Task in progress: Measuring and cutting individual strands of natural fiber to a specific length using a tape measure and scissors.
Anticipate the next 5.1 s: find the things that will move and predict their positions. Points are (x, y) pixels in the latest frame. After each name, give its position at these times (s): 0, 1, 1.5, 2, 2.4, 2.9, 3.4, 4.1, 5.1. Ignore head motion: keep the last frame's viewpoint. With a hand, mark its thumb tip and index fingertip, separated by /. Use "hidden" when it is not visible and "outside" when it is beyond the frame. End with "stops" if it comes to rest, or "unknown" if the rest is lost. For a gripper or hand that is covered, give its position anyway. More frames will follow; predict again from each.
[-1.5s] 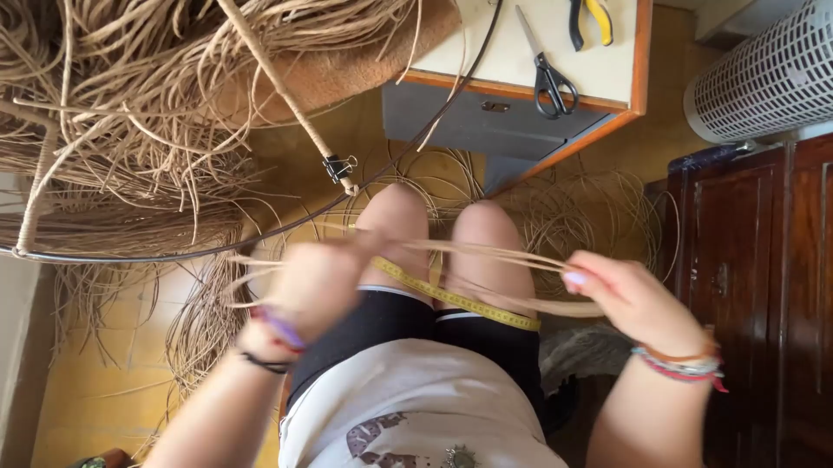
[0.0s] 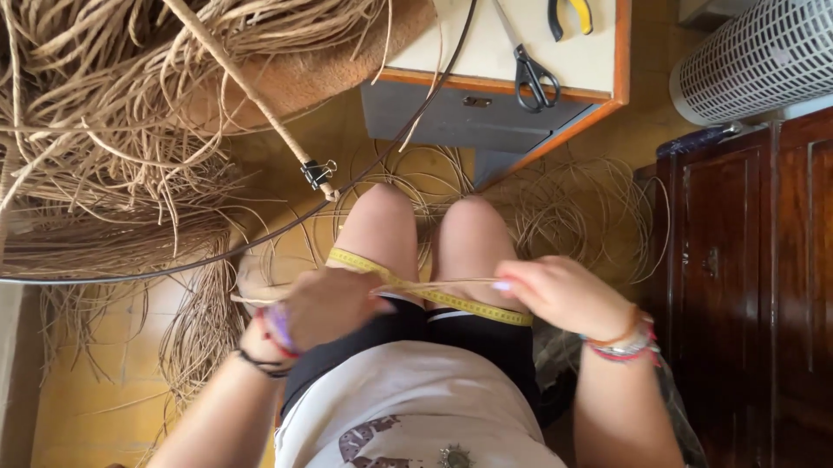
yellow tape measure: (432, 294) (432, 294) (431, 302) (362, 294) (347, 306) (443, 303) (439, 295) hidden (433, 272)
small bunch of tan fiber strands: (436, 283) (403, 248) (393, 249) (405, 237) (400, 255) (380, 257) (381, 251) (381, 255) (340, 240)
left hand: (382, 306)/(370, 286) (369, 246)/(363, 227) (418, 308)/(416, 295) (459, 313)/(467, 304) (463, 324)/(464, 316) (457, 322)/(458, 312) (437, 305)/(444, 287) (446, 279)/(445, 273) (377, 245)/(376, 261)
right hand: (511, 283)/(492, 273) (455, 262)/(449, 265) (447, 264)/(442, 265) (471, 270)/(464, 269) (472, 284)/(458, 276) (463, 285)/(456, 290) (457, 275)/(452, 280) (452, 279)/(439, 273) (502, 283)/(492, 275)

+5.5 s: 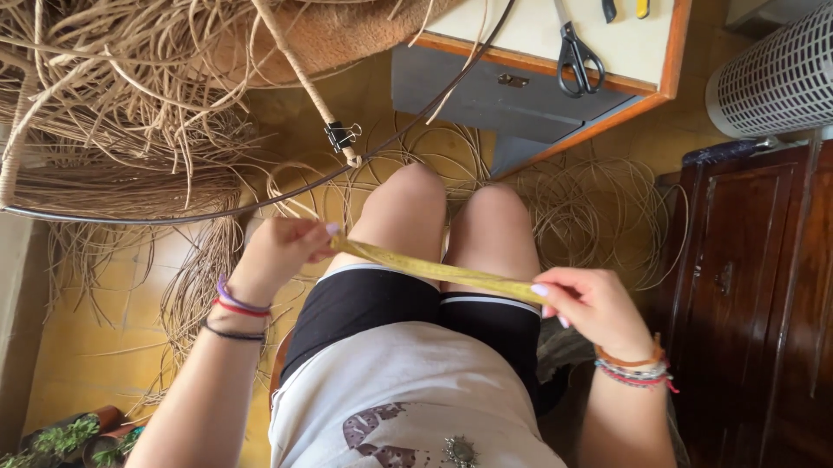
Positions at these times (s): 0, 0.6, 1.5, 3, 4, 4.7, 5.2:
yellow tape measure: (436, 270) (480, 280) (485, 296) (458, 281) (454, 281) (448, 268) (448, 268)
small bunch of tan fiber strands: (391, 255) (460, 272) (481, 283) (460, 274) (456, 273) (416, 237) (421, 204)
left hand: (329, 231)/(327, 248) (446, 262)/(446, 267) (475, 289)/(480, 283) (372, 252)/(372, 251) (361, 250)/(360, 252) (508, 265)/(504, 265) (508, 209)/(502, 211)
right hand: (542, 291)/(528, 289) (536, 283)/(518, 284) (509, 293)/(498, 302) (556, 305)/(544, 320) (561, 306)/(555, 323) (529, 273)/(528, 282) (556, 189)/(551, 175)

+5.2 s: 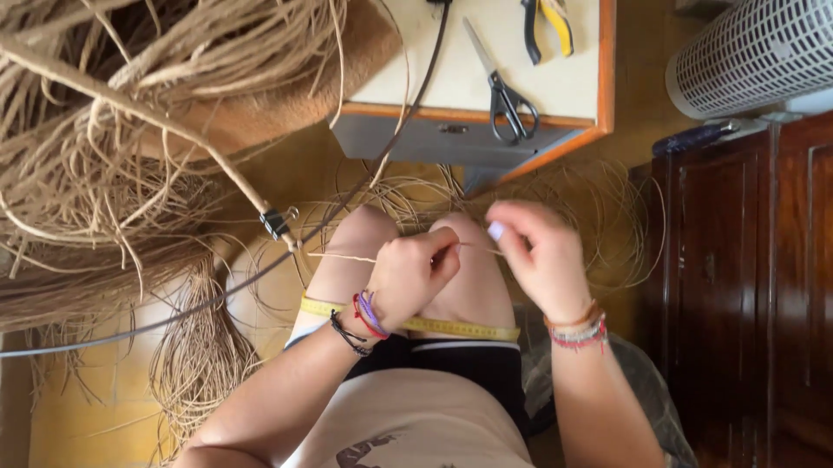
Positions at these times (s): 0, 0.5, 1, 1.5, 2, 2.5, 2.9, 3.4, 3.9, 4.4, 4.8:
black-handled scissors: (498, 88) (501, 90) (474, 278) (452, 275) (482, 212) (526, 70) (524, 53) (509, 74) stops
small bunch of tan fiber strands: (371, 260) (431, 192) (430, 215) (426, 251) (433, 200) (459, 180) (461, 189) (466, 214) (449, 261) (427, 286) (392, 265)
left hand: (458, 250)/(452, 252) (426, 198)/(428, 196) (423, 228)/(426, 232) (434, 260)/(426, 286) (435, 212)/(439, 232) (460, 194)/(465, 211) (459, 200)/(462, 218) (453, 225)/(468, 216) (434, 256)/(443, 245) (412, 276)/(417, 268) (275, 242)/(285, 245)
right hand: (497, 229)/(490, 217) (511, 130)/(523, 91) (464, 318)/(463, 286) (440, 309)/(447, 308) (466, 259)/(475, 227) (532, 111)/(545, 79) (525, 98)/(520, 83) (484, 243)/(455, 242) (465, 273)/(451, 294) (446, 297)/(447, 313) (517, 285)/(502, 282)

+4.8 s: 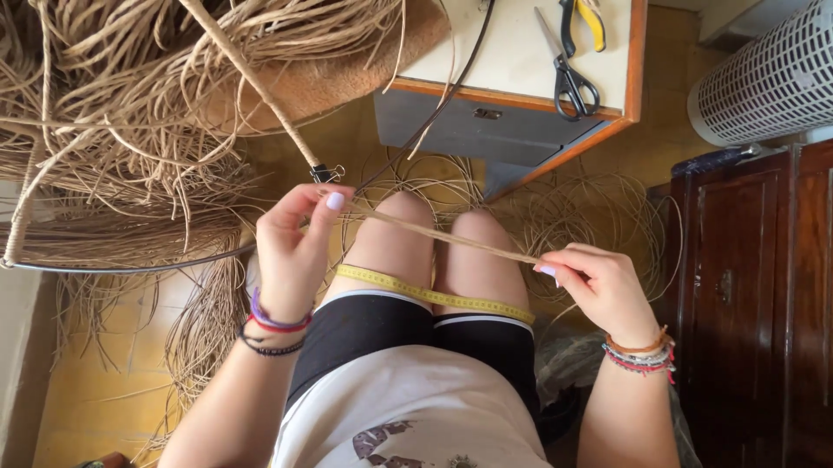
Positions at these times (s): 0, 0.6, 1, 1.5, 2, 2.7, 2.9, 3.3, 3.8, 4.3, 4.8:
small bunch of tan fiber strands: (440, 235) (496, 281) (482, 263) (493, 246) (509, 278) (503, 278) (495, 247) (506, 276) (498, 261) (496, 230) (512, 242)
left hand: (341, 198)/(348, 204) (466, 284)/(480, 280) (374, 275)/(382, 245) (367, 251)/(368, 241) (477, 294)/(494, 286) (479, 278)/(472, 278) (386, 243)/(374, 245) (503, 290)/(489, 286) (478, 281)/(487, 214) (373, 237)/(371, 236) (402, 258)/(407, 250)
right hand: (554, 269)/(539, 266) (538, 292)/(532, 284) (603, 284)/(600, 277) (642, 279)/(637, 272) (530, 282)/(529, 279) (535, 281)/(533, 279) (621, 277)/(619, 270) (519, 288)/(517, 281) (544, 270)/(541, 266) (627, 279)/(623, 270) (616, 273)/(609, 264)

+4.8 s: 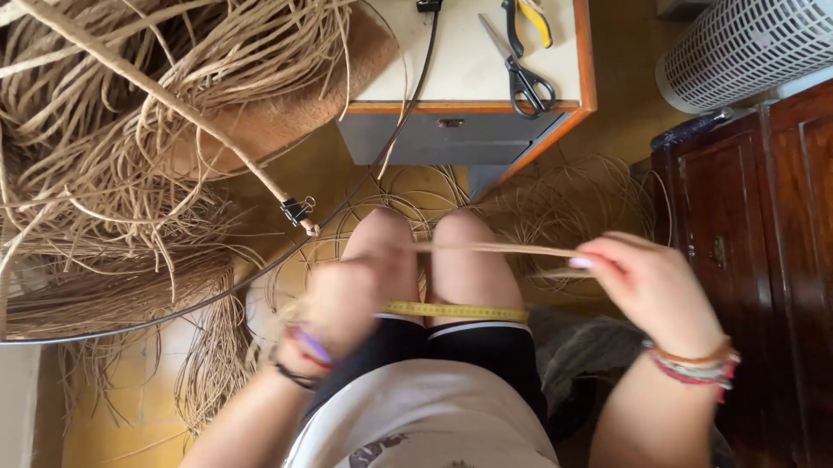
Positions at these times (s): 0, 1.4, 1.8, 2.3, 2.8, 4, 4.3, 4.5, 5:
small bunch of tan fiber strands: (482, 247) (462, 279) (451, 269) (447, 274) (439, 263) (462, 285) (436, 267) (459, 281) (448, 275)
left hand: (378, 278)/(382, 269) (406, 285)/(404, 286) (395, 279)/(394, 276) (389, 281)/(388, 284) (365, 276)/(371, 280) (447, 300)/(448, 293) (361, 295)/(368, 278) (462, 295)/(457, 279) (440, 305)/(431, 258)
right hand: (585, 264)/(578, 255) (513, 289)/(515, 300) (506, 274)/(498, 272) (489, 285)/(540, 293) (514, 271)/(503, 262) (477, 286)/(476, 289) (513, 273)/(506, 270) (469, 283)/(470, 284) (474, 281)/(474, 278)

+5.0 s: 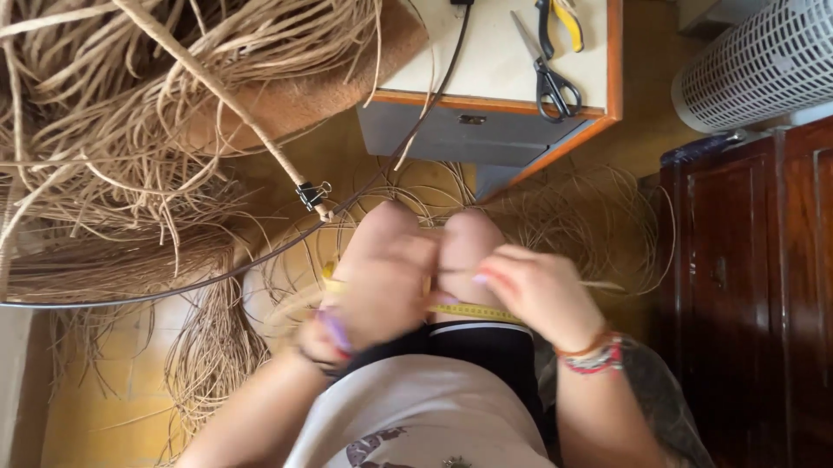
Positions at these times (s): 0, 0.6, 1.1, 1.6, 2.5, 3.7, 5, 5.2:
black-handled scissors: (543, 72) (543, 72) (543, 72) (523, 110) (476, 255) (520, 77) stops
small bunch of tan fiber strands: (456, 272) (445, 267) (478, 219) (449, 191) (455, 242) (457, 174) (446, 236) (476, 248)
left hand: (446, 301)/(439, 253) (371, 289)/(368, 291) (472, 233)/(470, 239) (439, 200)/(444, 217) (453, 245)/(454, 276) (458, 181)/(475, 201) (283, 182)/(316, 193) (397, 251)/(399, 245)
right hand: (482, 279)/(482, 276) (522, 264)/(516, 270) (523, 178)/(521, 167) (535, 147)/(538, 116) (470, 298)/(470, 298) (511, 146)/(494, 130) (545, 220)/(544, 246) (563, 224)/(564, 254)

